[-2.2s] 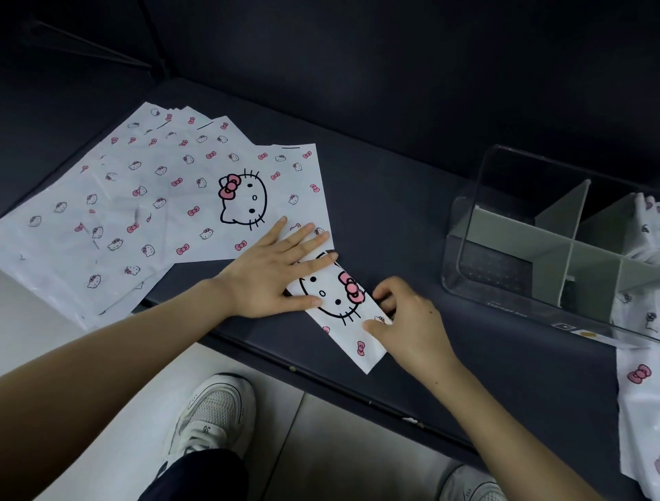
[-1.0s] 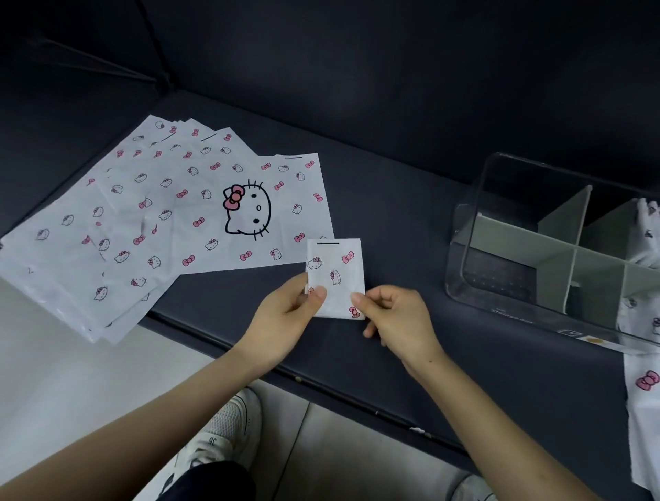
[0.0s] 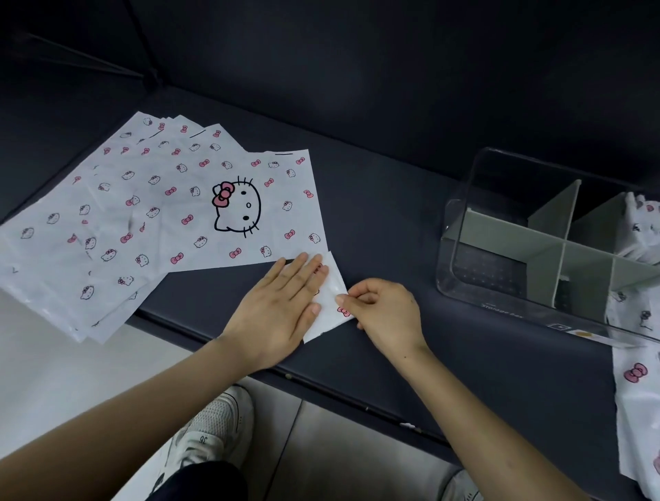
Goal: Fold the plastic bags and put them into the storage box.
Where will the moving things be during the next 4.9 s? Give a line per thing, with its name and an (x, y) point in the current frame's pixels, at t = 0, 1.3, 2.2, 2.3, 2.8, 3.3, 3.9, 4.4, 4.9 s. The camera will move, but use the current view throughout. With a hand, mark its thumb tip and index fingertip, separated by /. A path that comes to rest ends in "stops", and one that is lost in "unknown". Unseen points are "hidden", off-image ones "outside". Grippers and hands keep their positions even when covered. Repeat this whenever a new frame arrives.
white Hello Kitty plastic bag: (321, 296) (575, 279) outside outside outside outside outside hidden hidden
white Hello Kitty plastic bag: (218, 210) (218, 210) (218, 210) (218, 210) (218, 210) (218, 210) (218, 210) (204, 213) (288, 250)
left hand: (316, 296)/(317, 267) (536, 255)/(523, 254) outside/(655, 241) (647, 258)/(638, 240) (642, 260)/outside (630, 260)/outside (525, 267)/(536, 239) (274, 245)/(245, 219) (277, 284)/(290, 262)
right hand: (336, 294)/(342, 297) (585, 285)/(551, 274) outside outside outside outside outside/(646, 236) (352, 295)/(358, 273) (330, 282)/(332, 278)

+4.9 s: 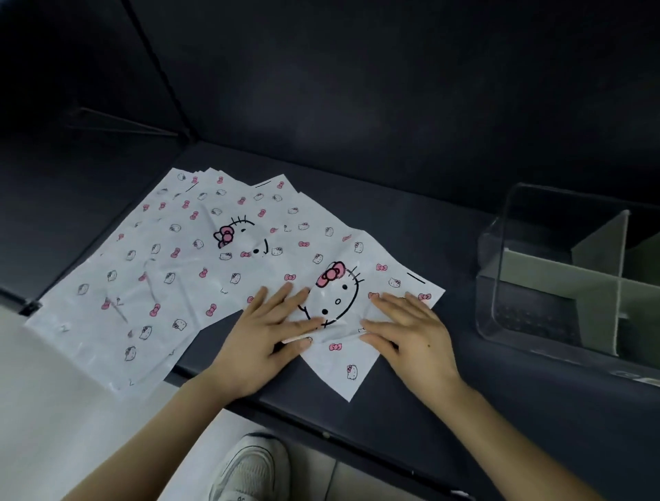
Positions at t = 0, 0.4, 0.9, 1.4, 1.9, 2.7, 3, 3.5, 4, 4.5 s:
white Hello Kitty plastic bag: (315, 284) (334, 318) (350, 327) (349, 323) (346, 323) (334, 305) (338, 300) stops
left hand: (310, 334)/(321, 309) (293, 364)/(309, 328) (279, 311)/(276, 305) (274, 310)/(274, 301) (274, 311)/(276, 299) (321, 327)/(321, 296) (324, 317)/(317, 288) (329, 313)/(323, 282) (344, 326)/(329, 280) (344, 330)/(329, 277)
right hand: (364, 329)/(364, 323) (367, 361)/(387, 372) (409, 284)/(406, 293) (414, 309)/(457, 273) (409, 305)/(424, 291) (390, 278)/(416, 260) (401, 286)/(411, 265) (404, 285)/(409, 268) (351, 321)/(361, 292) (386, 353)/(384, 331)

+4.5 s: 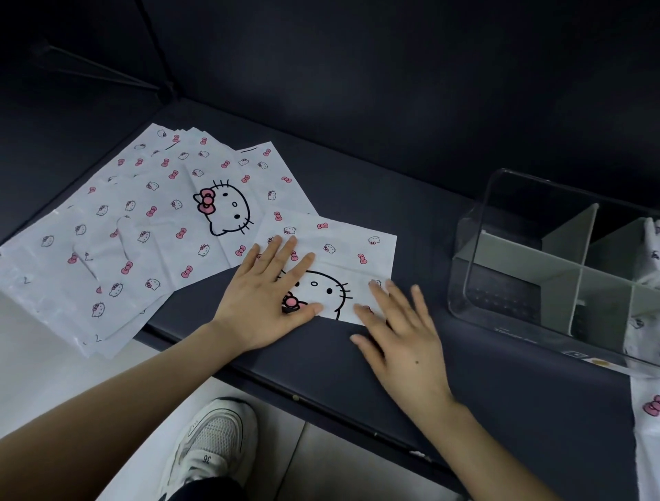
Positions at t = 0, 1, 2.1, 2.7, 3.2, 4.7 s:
white Hello Kitty plastic bag: (321, 269) (318, 294) (320, 292) (321, 295) (325, 296) (338, 289)
left hand: (321, 299)/(309, 249) (251, 270)/(230, 296) (326, 294)/(317, 264) (333, 301)/(326, 255) (334, 306)/(335, 260) (324, 289)/(334, 288)
right hand: (359, 324)/(360, 305) (373, 298)/(371, 305) (385, 283)/(401, 301) (374, 311)/(378, 284) (379, 308)/(384, 293) (358, 299)/(360, 313)

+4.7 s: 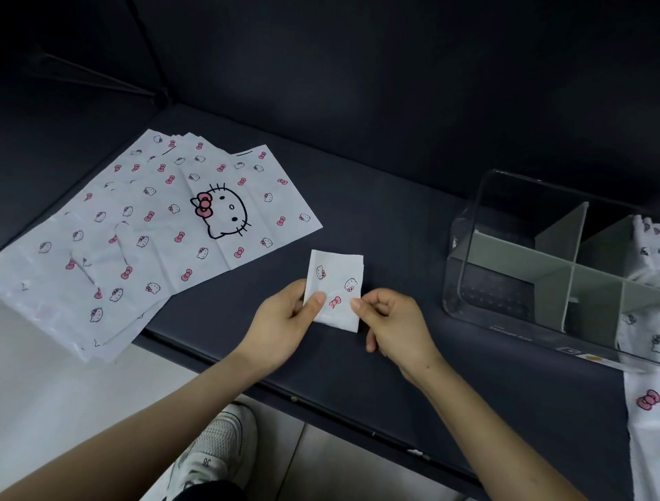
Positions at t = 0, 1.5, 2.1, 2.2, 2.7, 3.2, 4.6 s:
white Hello Kitty plastic bag: (334, 290) (329, 297) (324, 297) (323, 297) (325, 304) (409, 300) (615, 307)
left hand: (320, 291)/(330, 289) (307, 299)/(320, 271) (321, 312)/(321, 277) (321, 310)/(317, 277) (316, 276)/(298, 244) (376, 228)/(367, 266) (477, 258)/(472, 212)
right hand: (354, 300)/(356, 313) (346, 295)/(365, 314) (340, 310)/(364, 298) (342, 311)/(359, 299) (349, 318)/(354, 318) (435, 297)/(423, 306) (592, 333)/(617, 347)

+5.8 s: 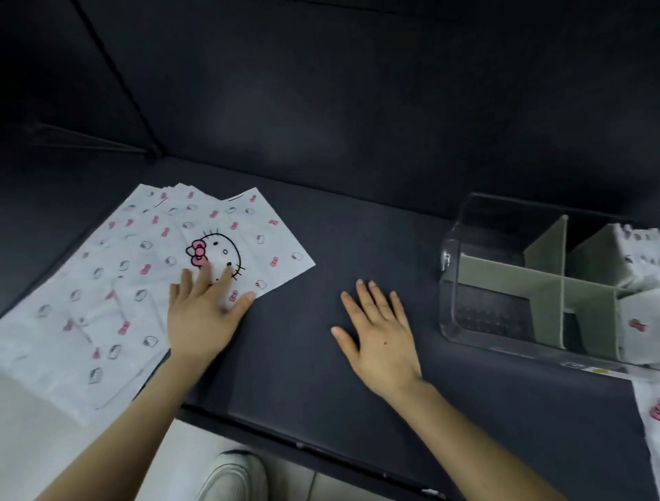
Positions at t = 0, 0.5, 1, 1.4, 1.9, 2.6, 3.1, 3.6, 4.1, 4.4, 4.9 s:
white Hello Kitty plastic bag: (196, 269) (263, 297) (329, 310) (332, 318) (336, 313) (311, 327) (309, 322) (307, 323) (307, 322) (316, 326) (329, 332)
left hand: (252, 292)/(230, 270) (266, 346)/(271, 322) (288, 338)/(294, 339) (261, 314)/(262, 300) (254, 317)/(254, 288) (254, 363)/(270, 335) (301, 355)/(298, 321) (313, 362)/(302, 318) (312, 361)/(301, 318) (276, 371)/(285, 335) (261, 327)/(265, 320)
right hand: (338, 325)/(349, 301) (318, 336)/(319, 330) (332, 308)/(344, 334) (371, 302)/(367, 286) (379, 343)/(371, 317) (358, 313)/(369, 330) (363, 305)/(370, 325) (336, 362)/(334, 331) (348, 376)/(353, 364) (361, 365)/(364, 376) (369, 334)/(368, 339)

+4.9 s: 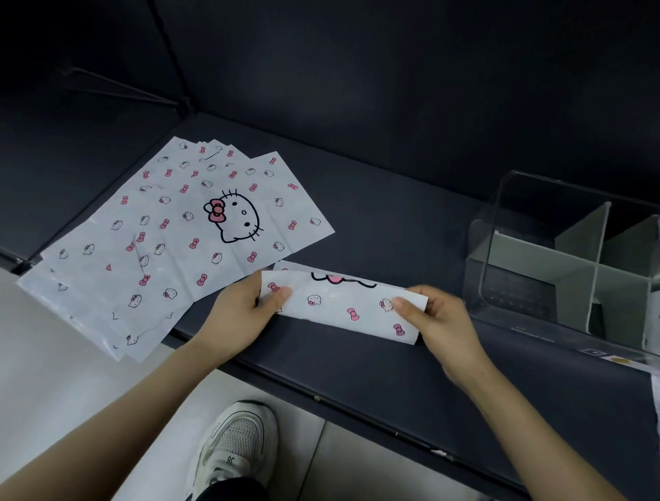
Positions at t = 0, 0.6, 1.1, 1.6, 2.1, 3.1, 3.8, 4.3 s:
white Hello Kitty plastic bag: (342, 304) (345, 300) (341, 301) (347, 302) (355, 310) (370, 305) (362, 307) (365, 308)
left hand: (286, 286)/(290, 280) (314, 288)/(308, 267) (341, 304)/(330, 272) (347, 311)/(335, 270) (346, 313)/(354, 270) (359, 307)/(377, 316) (339, 320)/(340, 300) (363, 311)/(361, 292)
right hand: (392, 302)/(391, 307) (394, 291)/(408, 307) (388, 295)/(397, 282) (400, 312)/(407, 292) (398, 327)/(399, 321) (381, 323)/(379, 329) (377, 316)/(386, 330) (381, 318)/(386, 333)

